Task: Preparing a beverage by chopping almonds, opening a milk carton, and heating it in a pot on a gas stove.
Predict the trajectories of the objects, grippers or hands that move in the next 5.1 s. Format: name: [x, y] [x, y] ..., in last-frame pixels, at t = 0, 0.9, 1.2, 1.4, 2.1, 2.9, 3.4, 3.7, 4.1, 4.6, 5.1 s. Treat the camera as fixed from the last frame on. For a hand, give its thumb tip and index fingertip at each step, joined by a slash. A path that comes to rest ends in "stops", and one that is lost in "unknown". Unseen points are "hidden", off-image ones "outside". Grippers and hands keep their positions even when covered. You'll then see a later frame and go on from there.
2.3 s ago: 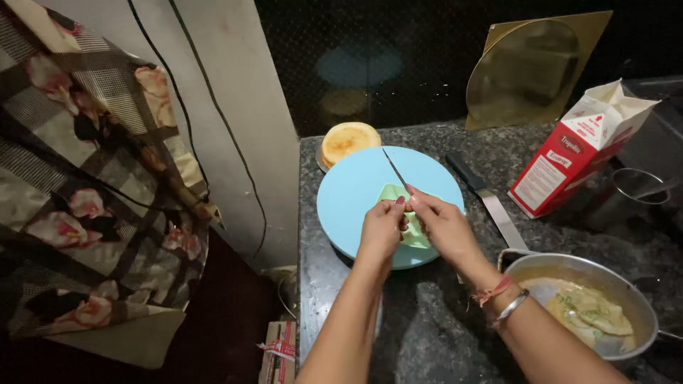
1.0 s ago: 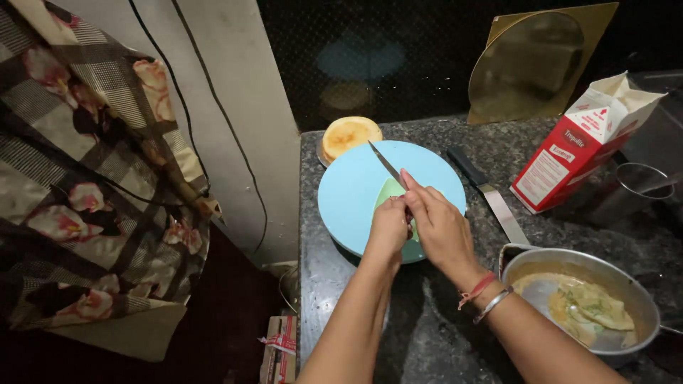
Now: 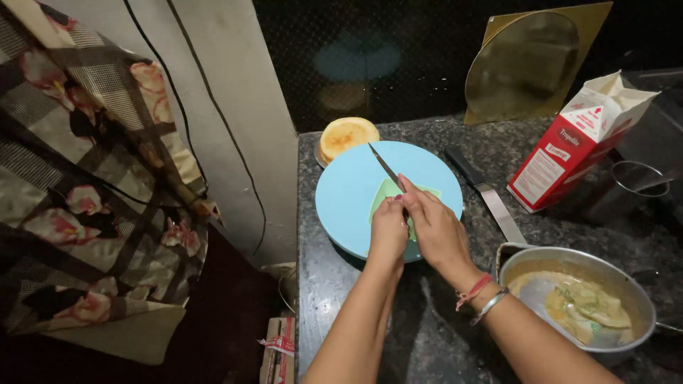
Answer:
green-handled knife: [402, 188] [404, 183] [402, 185] [399, 189] [414, 222] [401, 183] [401, 183] [399, 182] [397, 187] [402, 188] [404, 185]
left hand: [397, 199]/[412, 205] [403, 200]/[406, 212] [401, 201]/[410, 211] [395, 199]/[406, 206] [386, 195]/[394, 206] [397, 197]/[409, 210] [399, 198]/[409, 209] [394, 194]/[403, 202] [399, 201]/[405, 207] [398, 199]/[409, 208] [400, 200]/[415, 202]
right hand: [407, 195]/[401, 177] [410, 195]/[407, 170] [409, 194]/[402, 174] [405, 195]/[399, 179] [412, 202]/[391, 203] [411, 191]/[405, 174] [407, 191]/[399, 174] [404, 192]/[397, 176] [403, 194]/[395, 177] [411, 193]/[398, 182] [411, 194]/[407, 178]

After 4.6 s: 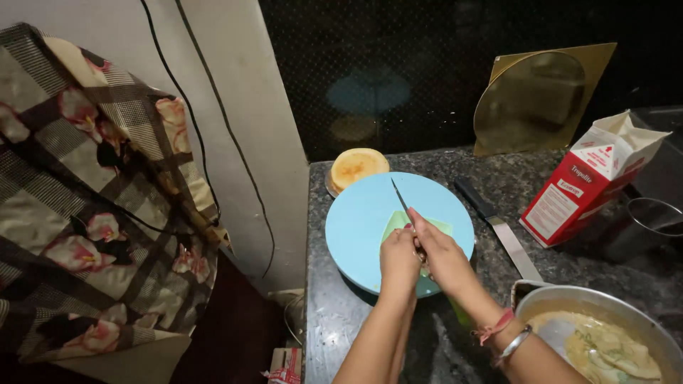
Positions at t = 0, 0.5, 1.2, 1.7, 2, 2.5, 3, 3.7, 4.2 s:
green-handled knife: [412, 220] [414, 217] [417, 216] [415, 215] [410, 217] [425, 251] [414, 220] [415, 210] [414, 210]
left hand: [408, 229]/[419, 239] [410, 231]/[425, 234] [413, 229]/[428, 235] [413, 225]/[428, 228] [406, 225]/[412, 233] [394, 223]/[401, 236] [407, 227]/[419, 240] [413, 219]/[427, 226] [413, 222]/[427, 227]
right hand: [421, 225]/[408, 213] [422, 226]/[417, 210] [424, 224]/[421, 204] [422, 222]/[417, 210] [417, 220]/[412, 216] [423, 233]/[405, 223] [418, 223]/[415, 212] [422, 212]/[414, 206] [424, 216]/[414, 203]

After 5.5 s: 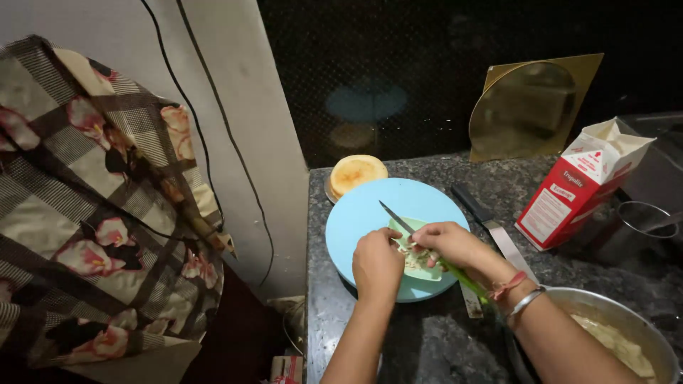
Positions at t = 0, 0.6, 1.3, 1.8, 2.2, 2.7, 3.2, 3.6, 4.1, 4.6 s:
green-handled knife: [422, 241] [441, 223] [438, 227] [432, 226] [416, 219] stops
left hand: [392, 244]/[397, 236] [409, 264]/[407, 263] [420, 254]/[415, 251] [415, 240]/[415, 237] [408, 235]/[414, 232] [409, 244]/[417, 236] [411, 244]/[418, 236] [412, 245]/[418, 235] [413, 245]/[419, 233] [416, 246]/[422, 231]
right hand: [418, 238]/[411, 245] [435, 238]/[438, 229] [433, 235]/[434, 237] [428, 233]/[429, 219] [408, 235]/[414, 196] [415, 232]/[418, 197] [413, 231]/[409, 201] [414, 230]/[410, 203] [416, 227]/[410, 202] [418, 224]/[413, 200]

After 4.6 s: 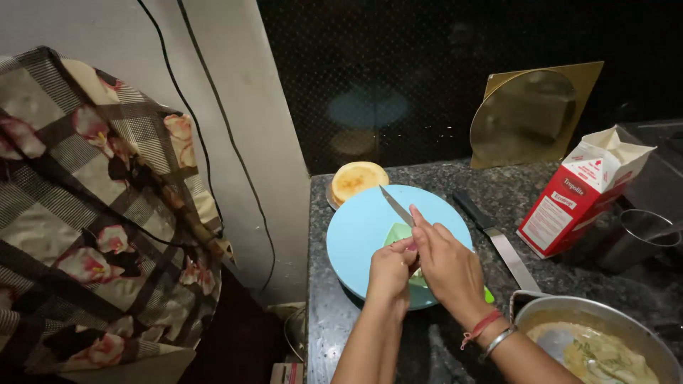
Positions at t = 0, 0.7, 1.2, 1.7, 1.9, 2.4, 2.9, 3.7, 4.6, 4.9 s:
green-handled knife: [412, 224] [412, 227] [432, 235] [421, 220] [417, 225] [415, 225] [418, 225] [416, 224] [433, 235] [436, 229]
left hand: [415, 253]/[422, 238] [410, 252]/[416, 238] [400, 241]/[402, 242] [407, 236]/[410, 239] [405, 241]/[412, 238] [409, 238]/[419, 237] [408, 240]/[418, 241] [404, 235]/[417, 238] [407, 249]/[405, 248] [401, 258]/[410, 241]
right hand: [417, 231]/[412, 207] [417, 230]/[411, 218] [423, 244]/[432, 240] [422, 231]/[416, 208] [410, 238]/[414, 204] [418, 237]/[411, 206] [418, 234]/[414, 205] [416, 232]/[410, 205] [423, 247]/[429, 231] [424, 240]/[436, 231]

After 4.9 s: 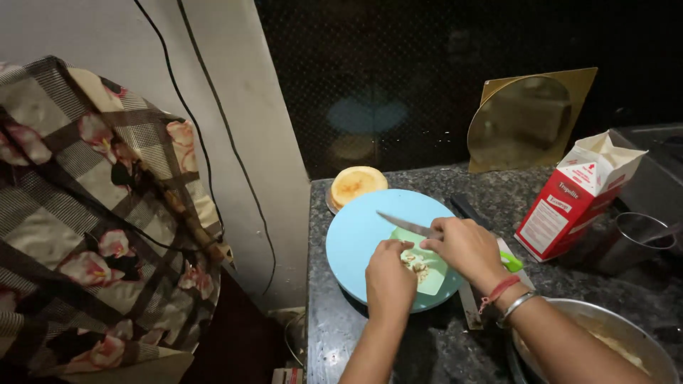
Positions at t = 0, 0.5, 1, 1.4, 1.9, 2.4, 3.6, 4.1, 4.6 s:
green-handled knife: [435, 235] [438, 236] [453, 230] [444, 220] [487, 171] [474, 192] [468, 184] [504, 164] outside
small green square bowl: [420, 262] [410, 260] [411, 263] [424, 255] [453, 175] [447, 193] [441, 193] [430, 175] [430, 175]
left hand: [401, 263]/[409, 247] [466, 337]/[460, 336] [467, 308]/[462, 307] [407, 225]/[399, 222] [356, 193]/[356, 177] [376, 213]/[378, 199] [428, 227]/[434, 223] [471, 156]/[469, 142] outside/[681, 155]
right hand: [423, 245]/[435, 236] [429, 249]/[436, 232] [441, 243]/[446, 232] [440, 235]/[447, 236] [480, 176]/[488, 171] [469, 197]/[475, 201] [462, 195]/[469, 197] [478, 149]/[474, 152] outside

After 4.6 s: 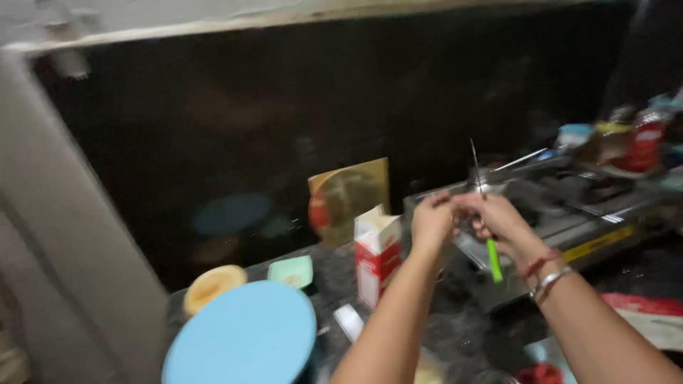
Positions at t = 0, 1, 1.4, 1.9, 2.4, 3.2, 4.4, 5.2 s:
green-handled knife: [485, 210] [635, 354] [624, 294] [489, 192] [322, 250] [340, 308] [348, 316] [335, 275]
red and cream Morde packet: [647, 318] [594, 293] [603, 265] [460, 218] [257, 272] [265, 318] [262, 332] [264, 334]
left hand: [457, 200]/[453, 192] [551, 291]/[529, 287] [551, 258]/[562, 264] [405, 236]/[417, 224] [253, 293]/[269, 279] [250, 315]/[266, 305] [258, 324]/[279, 314] [245, 335]/[251, 328]
right hand: [463, 201]/[459, 207] [616, 314]/[627, 321] [622, 255]/[628, 252] [466, 185]/[475, 179] [304, 234]/[302, 248] [303, 282]/[303, 290] [293, 313]/[296, 309] [310, 265]/[310, 268]

